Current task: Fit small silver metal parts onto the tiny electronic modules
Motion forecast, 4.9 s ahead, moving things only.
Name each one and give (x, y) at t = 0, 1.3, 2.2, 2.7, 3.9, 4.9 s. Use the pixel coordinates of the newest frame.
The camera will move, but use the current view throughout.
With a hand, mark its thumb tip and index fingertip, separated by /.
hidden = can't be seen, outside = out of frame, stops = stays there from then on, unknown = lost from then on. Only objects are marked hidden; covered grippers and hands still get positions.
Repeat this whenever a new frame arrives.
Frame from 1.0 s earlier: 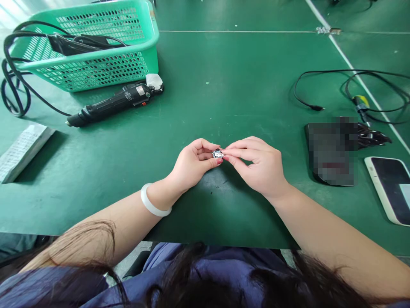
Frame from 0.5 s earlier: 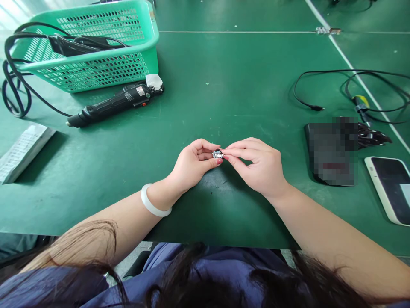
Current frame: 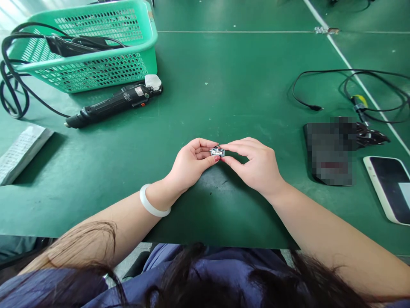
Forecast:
tiny electronic module: (217, 152) (219, 140) (184, 147) (119, 152) (113, 152) (216, 119)
bunch of small silver metal parts: hidden hidden hidden hidden (127, 155) (221, 145)
left hand: (222, 157)/(215, 147) (221, 150)/(219, 136) (193, 149)/(188, 144) (125, 155)/(130, 143) (116, 152)/(120, 150) (224, 117)/(222, 116)
right hand: (223, 156)/(218, 148) (224, 144)/(219, 139) (215, 156)/(215, 149) (228, 135)/(224, 138) (228, 136)/(223, 140) (227, 141)/(221, 139)

